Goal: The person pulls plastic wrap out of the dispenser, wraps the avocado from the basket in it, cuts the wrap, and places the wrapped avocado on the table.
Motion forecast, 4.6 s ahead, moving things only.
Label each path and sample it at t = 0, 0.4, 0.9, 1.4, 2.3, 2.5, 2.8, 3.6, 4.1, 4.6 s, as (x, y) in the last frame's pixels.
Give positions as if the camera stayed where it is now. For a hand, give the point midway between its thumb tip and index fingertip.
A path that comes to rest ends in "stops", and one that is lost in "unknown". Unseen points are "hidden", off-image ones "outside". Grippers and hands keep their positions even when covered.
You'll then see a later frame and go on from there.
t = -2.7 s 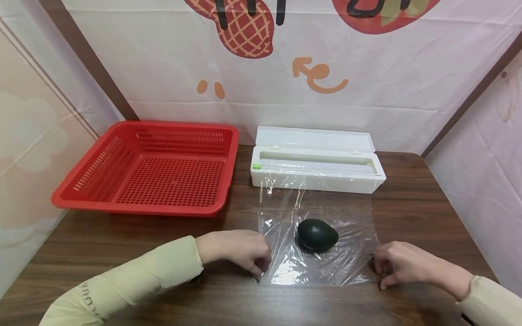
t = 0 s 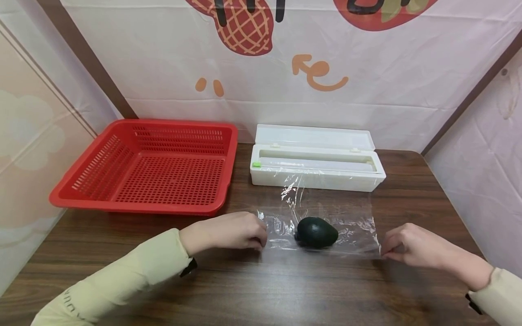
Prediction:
left hand: (250, 249) (251, 237) (256, 220) (256, 214) (261, 224) (262, 227) (262, 234) (259, 235) (269, 228) (292, 226)
right hand: (372, 257) (373, 250) (372, 239) (368, 231) (360, 229) (360, 229) (353, 233) (353, 238) (347, 228) (325, 226)

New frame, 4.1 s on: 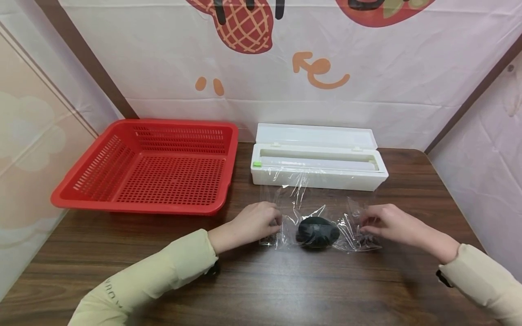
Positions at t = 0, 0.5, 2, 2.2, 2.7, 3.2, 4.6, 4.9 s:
dark green avocado: (317, 233) (317, 233) (317, 234) (317, 233) (317, 231) (320, 230) (318, 216) (318, 214)
clear plastic wrap sheet: (319, 219) (319, 218) (317, 219) (317, 219) (318, 217) (320, 216) (318, 207) (318, 205)
left hand: (270, 228) (293, 225) (303, 227) (303, 224) (303, 219) (308, 225) (305, 216) (305, 214)
right hand: (349, 228) (326, 226) (315, 227) (315, 227) (315, 230) (315, 228) (309, 215) (310, 212)

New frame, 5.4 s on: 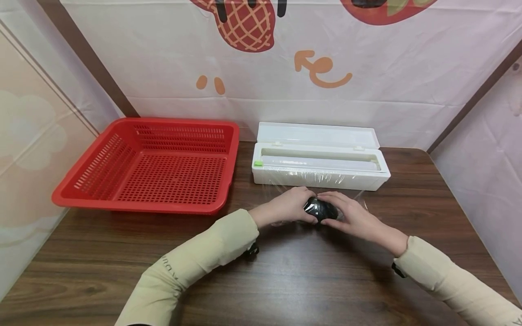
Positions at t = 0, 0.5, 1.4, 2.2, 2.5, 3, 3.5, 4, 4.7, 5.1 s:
dark green avocado: (320, 210) (320, 206) (320, 203) (318, 198) stops
left hand: (306, 210) (307, 202) (305, 204) (305, 197) (305, 197) (306, 197) (305, 195) (298, 184) (273, 162) (258, 158)
right hand: (309, 209) (310, 207) (308, 199) (310, 197) (309, 196) (308, 196) (309, 194) (308, 187) (301, 172) (296, 167)

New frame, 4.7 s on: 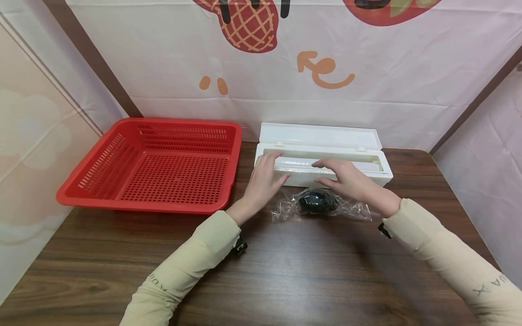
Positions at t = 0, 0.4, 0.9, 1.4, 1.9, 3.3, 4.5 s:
left hand: (275, 163) (260, 158) (256, 161) stops
right hand: (303, 173) (299, 168) (292, 162) (282, 159) (270, 157) (251, 163) (250, 163)

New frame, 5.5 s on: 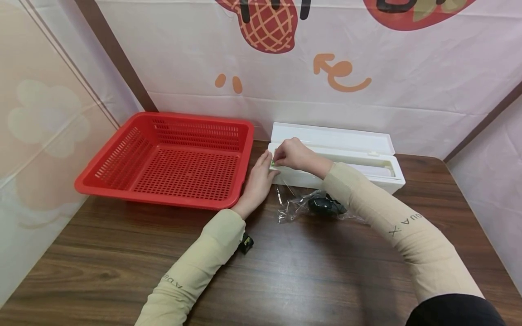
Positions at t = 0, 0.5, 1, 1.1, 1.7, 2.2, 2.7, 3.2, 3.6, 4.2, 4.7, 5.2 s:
small green slide cutter: (272, 164) (273, 164) (274, 164) (274, 164) (275, 164) (276, 165) (278, 165) (281, 165) (282, 165) (286, 165) (288, 165) (291, 166)
right hand: (264, 164) (265, 164) (265, 165) (265, 164) (266, 164) (267, 165) (267, 165) (271, 165) (272, 165) (275, 165) (278, 167) (280, 167)

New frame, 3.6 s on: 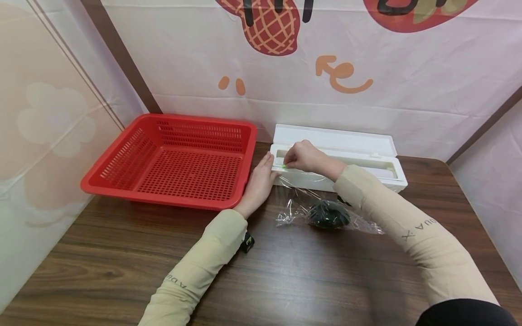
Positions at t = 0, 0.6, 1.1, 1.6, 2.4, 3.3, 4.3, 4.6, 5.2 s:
small green slide cutter: (285, 166) (288, 166) (290, 166) (293, 166) (297, 167) (299, 168) (308, 169) (309, 168) (313, 169)
right hand: (275, 166) (278, 166) (280, 167) (283, 167) (287, 168) (289, 168) (298, 168) (299, 168) (303, 169)

